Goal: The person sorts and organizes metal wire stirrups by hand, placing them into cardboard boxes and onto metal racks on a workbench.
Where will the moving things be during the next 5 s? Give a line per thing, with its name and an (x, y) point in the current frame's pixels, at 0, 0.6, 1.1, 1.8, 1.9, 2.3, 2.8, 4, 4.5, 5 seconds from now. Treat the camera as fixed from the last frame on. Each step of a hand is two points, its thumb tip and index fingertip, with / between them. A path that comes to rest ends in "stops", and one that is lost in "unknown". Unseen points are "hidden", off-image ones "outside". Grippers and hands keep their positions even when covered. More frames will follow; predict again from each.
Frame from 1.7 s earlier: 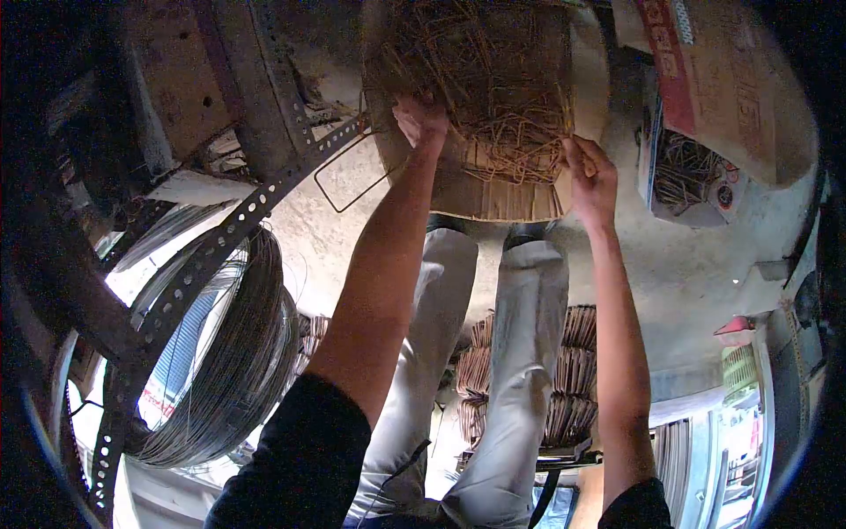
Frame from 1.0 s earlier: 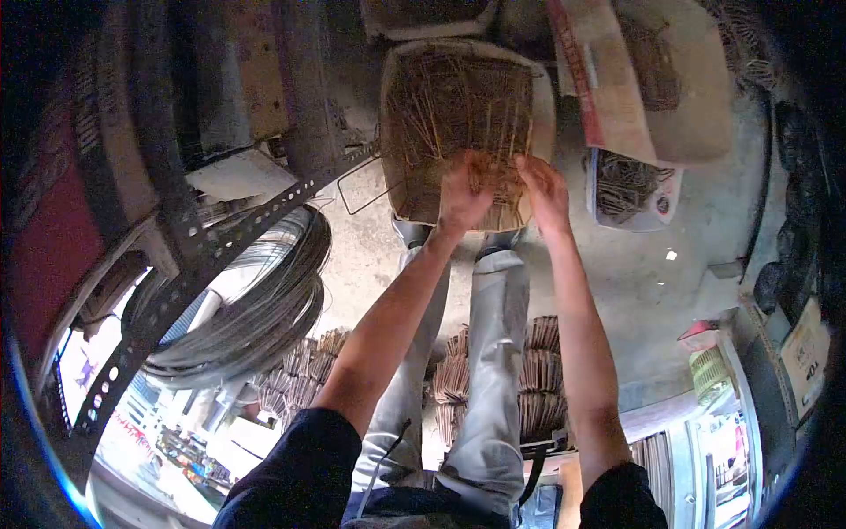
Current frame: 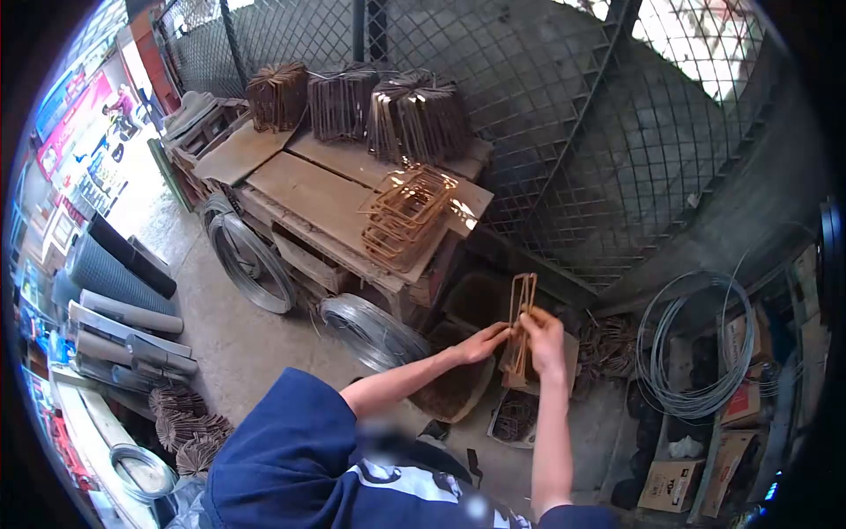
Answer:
bunch of rusty wire stirrups: (521, 325) (458, 171) (429, 194) (421, 195) (421, 195) (421, 195) hidden hidden hidden hidden
bunch of rusty wire stirrups: hidden hidden hidden hidden hidden hidden hidden (434, 358) (443, 363) (460, 371)
left hand: (511, 332)/(511, 323) (400, 165)/(405, 155) (395, 186)/(394, 176) (439, 194)/(438, 181) (463, 207)/(463, 198) (564, 328)/(562, 317) (444, 429)/(437, 427) (423, 401)/(421, 403) (431, 395)/(428, 396) (428, 405)/(425, 404)
right hand: (525, 315)/(522, 309) (461, 158)/(461, 157) (411, 197)/(428, 194) (464, 217)/(475, 219) (483, 236)/(489, 238) (553, 331)/(549, 332) (480, 432)/(476, 437) (430, 363)/(434, 363) (441, 373)/(444, 372) (460, 376)/(461, 378)

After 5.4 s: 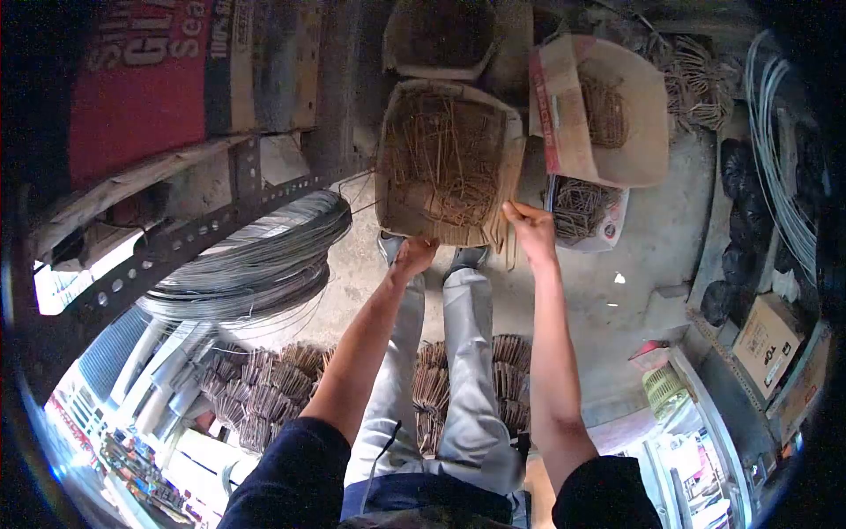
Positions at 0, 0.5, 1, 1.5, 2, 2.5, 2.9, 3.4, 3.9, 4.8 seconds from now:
bunch of rusty wire stirrups: (508, 212) (489, 195) hidden hidden hidden hidden hidden hidden hidden hidden
left hand: (435, 244)/(432, 239) (435, 218)/(461, 229) unknown

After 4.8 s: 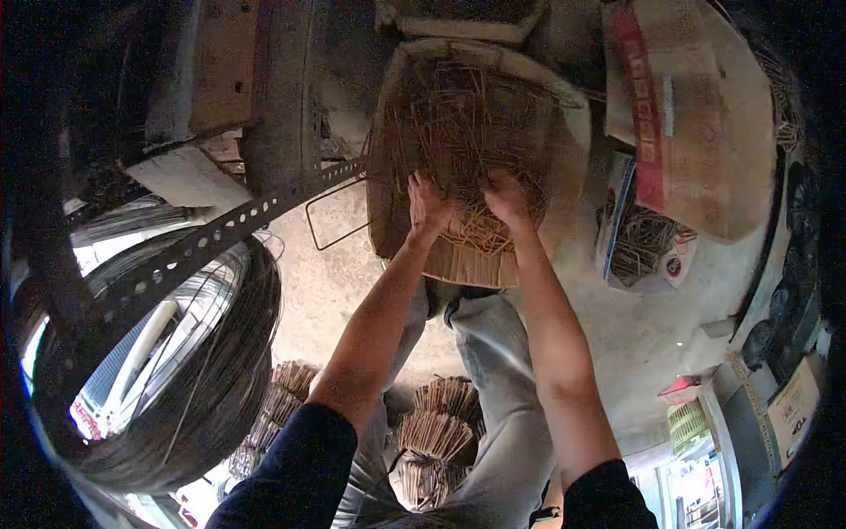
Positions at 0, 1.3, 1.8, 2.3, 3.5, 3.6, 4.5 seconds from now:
bunch of rusty wire stirrups: (456, 156) (477, 175) (527, 275) hidden hidden hidden hidden
left hand: (456, 191)/(434, 170) (489, 216)/(482, 207) (475, 304)/(480, 297) unknown
right hand: (479, 186)/(482, 183) (485, 198)/(483, 196) (573, 301)/(562, 289) unknown

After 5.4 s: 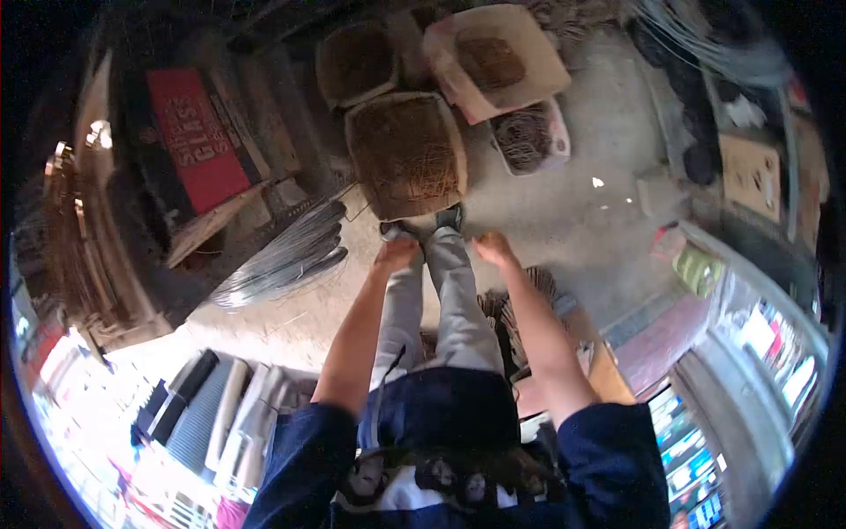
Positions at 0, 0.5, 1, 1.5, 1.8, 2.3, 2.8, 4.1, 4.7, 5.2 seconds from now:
bunch of rusty wire stirrups: hidden hidden hidden (380, 166) (395, 171) (431, 182) (448, 184) (58, 286) (83, 279) (86, 281)
left hand: (415, 245)/(412, 249) (413, 213)/(410, 218) (412, 195)/(412, 196) (416, 198)/(417, 201) (406, 197)/(407, 199) (427, 188)/(425, 175) (441, 196)/(441, 173) (55, 360)/(56, 346) (62, 333)/(61, 312) unknown
right hand: (470, 238)/(479, 251) (446, 206)/(453, 212) (381, 180)/(385, 169) (380, 177)/(384, 172) (395, 176)/(396, 179) (425, 193)/(426, 196) (428, 185)/(427, 174) (51, 324)/(41, 293) (69, 314)/(69, 287) unknown

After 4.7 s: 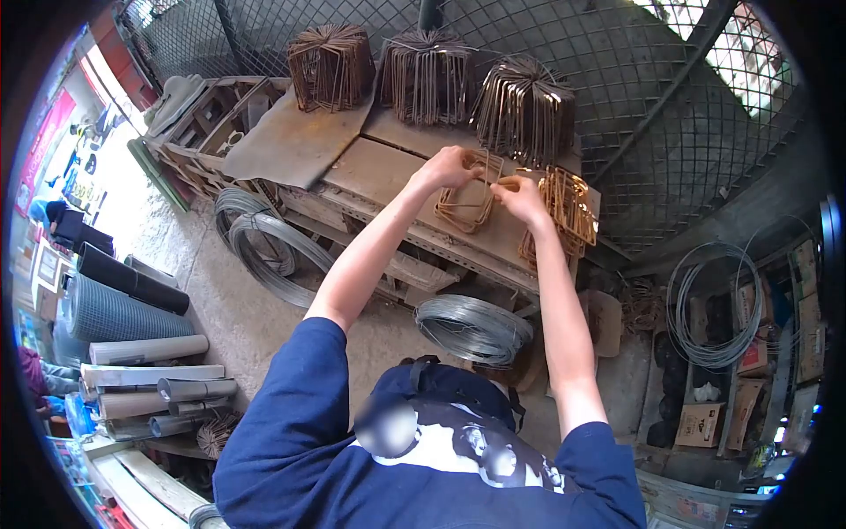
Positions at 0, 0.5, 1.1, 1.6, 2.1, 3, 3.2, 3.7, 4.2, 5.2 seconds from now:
bunch of rusty wire stirrups: hidden hidden hidden hidden hidden (487, 347) (493, 354) (526, 370) (540, 366) (679, 269)
single rectangular wire stirrup: (479, 343) (479, 343) (479, 343) (479, 343) (479, 343) (476, 345) (470, 348) (456, 355) hidden hidden
left hand: (480, 172)/(467, 161) (642, 222)/(635, 214) (627, 336)/(617, 333) (517, 385)/(512, 386) (497, 373)/(493, 373) (492, 380)/(488, 381) (499, 377)/(494, 379) (503, 381)/(498, 382) (508, 378)/(502, 377) (673, 279)/(670, 272)
right hand: (492, 186)/(499, 184) (642, 228)/(636, 228) (624, 349)/(620, 353) (538, 394)/(536, 399) (513, 374)/(511, 378) (487, 351)/(488, 355) (498, 360)/(499, 362) (523, 372)/(525, 373) (545, 367)/(546, 369) (692, 302)/(685, 295)

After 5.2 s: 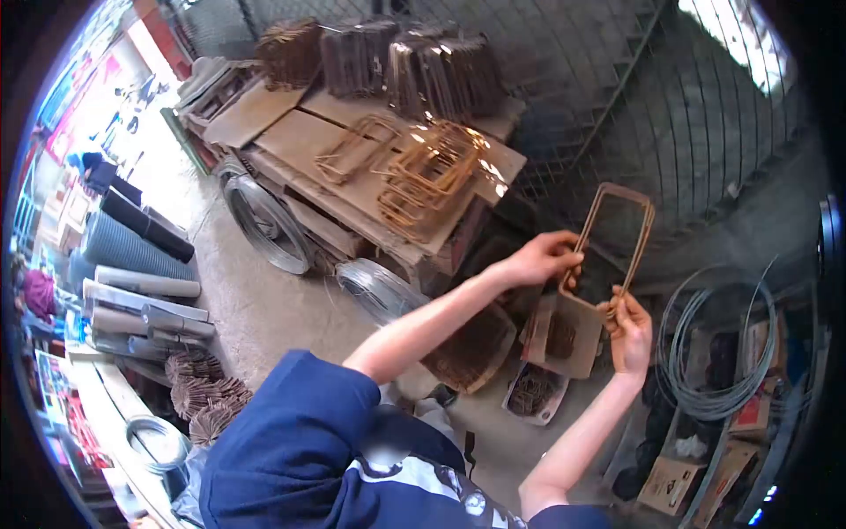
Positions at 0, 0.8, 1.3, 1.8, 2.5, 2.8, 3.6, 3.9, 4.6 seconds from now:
bunch of rusty wire stirrups: (608, 249) (351, 122) (354, 148) (354, 148) (354, 148) hidden hidden hidden hidden
single rectangular wire stirrup: hidden hidden hidden hidden hidden hidden (411, 320) (410, 319) (417, 338)
rusty wire stirrup: hidden hidden hidden hidden hidden hidden hidden (432, 339) (442, 361)
left hand: (582, 256)/(587, 249) (329, 124)/(336, 122) (348, 126)/(352, 116) (471, 200)/(482, 192) (511, 360)/(507, 357) (422, 376)/(419, 378) (418, 337)/(415, 331) (412, 333)/(414, 331) (406, 349)/(407, 348)
right hand: (623, 301)/(615, 289) (345, 144)/(352, 150) (346, 153)/(360, 157) (523, 254)/(521, 256) (517, 387)/(512, 390) (460, 393)/(457, 397) (434, 344)/(439, 341) (430, 343)/(434, 341) (440, 358)/(438, 359)

